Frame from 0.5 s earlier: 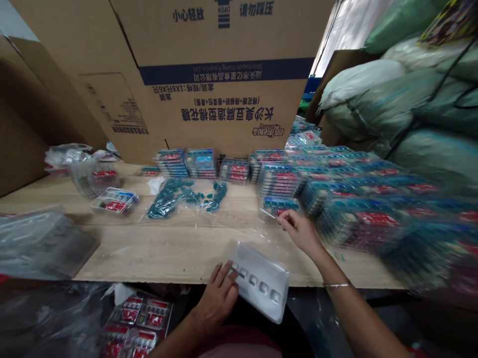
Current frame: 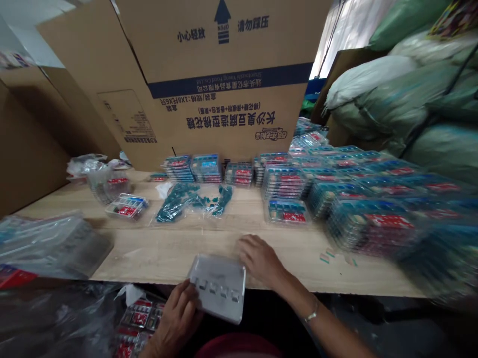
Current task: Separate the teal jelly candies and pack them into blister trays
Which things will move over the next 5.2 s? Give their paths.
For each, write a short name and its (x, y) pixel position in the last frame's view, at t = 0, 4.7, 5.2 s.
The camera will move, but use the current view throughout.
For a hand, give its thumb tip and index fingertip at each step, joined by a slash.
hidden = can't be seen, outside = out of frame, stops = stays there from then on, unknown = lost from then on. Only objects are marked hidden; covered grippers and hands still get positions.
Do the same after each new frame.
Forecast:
stack of empty blister trays: (218, 287) (160, 191) (153, 186)
left hand: (198, 303)/(201, 304) (151, 191)/(155, 188) (177, 203)/(178, 207)

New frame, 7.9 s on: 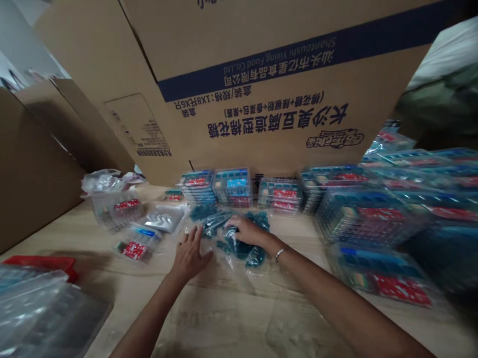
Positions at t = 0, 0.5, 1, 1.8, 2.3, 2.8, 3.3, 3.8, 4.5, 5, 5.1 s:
left hand: (210, 251)/(204, 226) (232, 259)/(228, 230) (238, 238)/(244, 228) (225, 302)/(230, 284) (244, 298)/(250, 296) (279, 321)/(272, 306) (285, 334)/(274, 318) (239, 299)/(231, 300) (234, 312)/(229, 315) outside (250, 357)/(251, 354)
right hand: (232, 237)/(225, 231) (241, 247)/(236, 223) (250, 235)/(242, 228) (286, 281)/(274, 277) (267, 291)/(264, 297) (279, 314)/(279, 318) (285, 344)/(273, 322) (253, 279)/(249, 280) (240, 321)/(241, 323) outside outside

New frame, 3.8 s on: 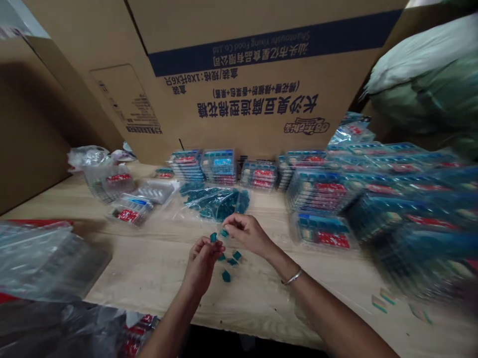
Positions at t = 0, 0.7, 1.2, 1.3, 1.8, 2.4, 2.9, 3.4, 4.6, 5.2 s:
clear blister tray: hidden hidden hidden hidden (210, 293) (210, 293) (253, 322) (270, 300) (264, 290) (284, 311)
teal jelly candy: hidden hidden hidden hidden hidden (204, 293) (273, 329) (267, 286) hidden (274, 299)
left hand: (214, 243)/(208, 245) (209, 250)/(206, 253) (219, 278)/(220, 279) (219, 276)/(220, 275) (196, 258)/(193, 259) (214, 292)/(205, 295) (258, 341)/(259, 314) (256, 325)/(260, 305) (228, 268)/(229, 268) (233, 277)/(233, 278)
right hand: (225, 228)/(223, 230) (213, 255)/(214, 257) (225, 291)/(228, 293) (225, 289)/(227, 292) (217, 311)/(221, 311) (212, 297)/(210, 297) (274, 329)/(279, 327) (265, 283)/(262, 285) (253, 277)/(252, 281) (254, 278)/(247, 269)

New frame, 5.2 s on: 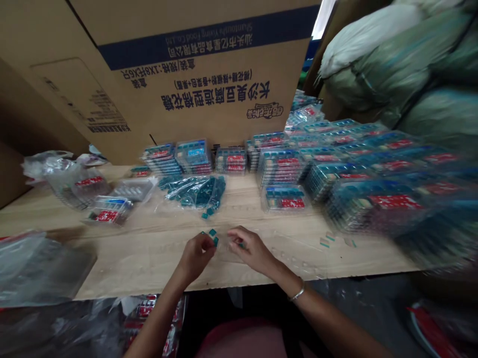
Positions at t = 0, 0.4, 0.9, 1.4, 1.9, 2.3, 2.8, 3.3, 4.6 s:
teal jelly candy: (213, 235) (228, 269) (242, 273) (243, 273) (247, 248) (247, 251) (241, 248) stops
teal jelly candy: hidden (203, 257) (203, 257) (203, 257) (203, 257) (206, 256) (256, 249) (249, 250) (249, 246)
teal jelly candy: hidden (212, 233) (212, 233) (212, 233) (212, 233) (212, 233) hidden hidden (249, 299)
left hand: (213, 248)/(214, 249) (234, 277)/(231, 274) (245, 278)/(238, 281) (245, 274)/(238, 278) (238, 264)/(242, 270) (223, 250)/(229, 252) (229, 246)/(234, 248) (213, 250)/(217, 248) (252, 303)/(248, 306)
right hand: (230, 243)/(223, 237) (232, 271)/(233, 269) (247, 275)/(249, 273) (251, 280)/(251, 280) (251, 250)/(248, 253) (252, 252)/(248, 252) (262, 253)/(256, 253) (262, 255)/(255, 252) (250, 299)/(254, 303)

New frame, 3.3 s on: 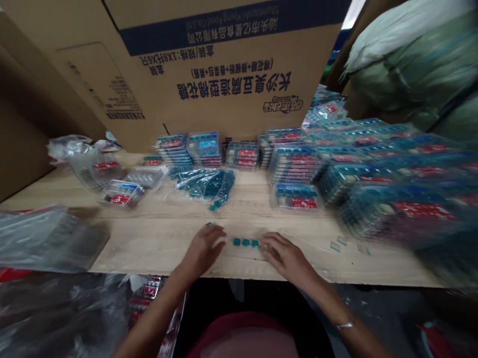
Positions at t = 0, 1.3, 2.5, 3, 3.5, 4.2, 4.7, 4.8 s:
teal jelly candy: hidden (252, 291) (264, 243) (263, 241) stops
teal jelly candy: (210, 225) (210, 225) (208, 221) (235, 243) (230, 240) stops
teal jelly candy: hidden hidden hidden hidden hidden (212, 205) (245, 195) (243, 202)
left hand: (218, 240)/(222, 239) (256, 295)/(250, 298) (212, 228)/(217, 228) (227, 261)/(227, 246) (225, 256)/(228, 258) (224, 257)/(226, 259) (224, 248)/(226, 242) (228, 235)/(230, 225)
right hand: (268, 250)/(261, 247) (253, 291)/(256, 296) (268, 247)/(263, 242) (232, 251)/(229, 248) (228, 243)/(227, 244) (215, 211)/(211, 211) (242, 198)/(238, 199) (245, 201)/(242, 203)

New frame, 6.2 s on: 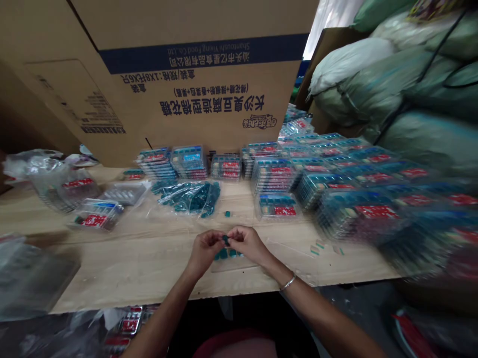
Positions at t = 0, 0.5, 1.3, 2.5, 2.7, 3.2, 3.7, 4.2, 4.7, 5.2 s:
teal jelly candy: (226, 239) (225, 238) (225, 233) (233, 215) stops
teal jelly candy: hidden hidden hidden hidden hidden (218, 235) (228, 243) (235, 242) (241, 215) (241, 216)
left hand: (228, 242)/(225, 237) (225, 242)/(224, 235) (227, 238)/(222, 229) (221, 221)/(224, 222) (221, 222)/(223, 223) (212, 212)/(217, 213) (231, 246)/(228, 239) (237, 240)/(234, 236) (227, 232)/(229, 226) (199, 200)/(196, 198)
right hand: (226, 242)/(227, 239) (224, 243)/(222, 238) (226, 240)/(227, 236) (235, 215)/(232, 216) (233, 214)/(230, 216) (218, 237)/(222, 234) (230, 241)/(231, 241) (236, 238)/(237, 237) (245, 217)/(240, 219) (242, 220)/(236, 218)

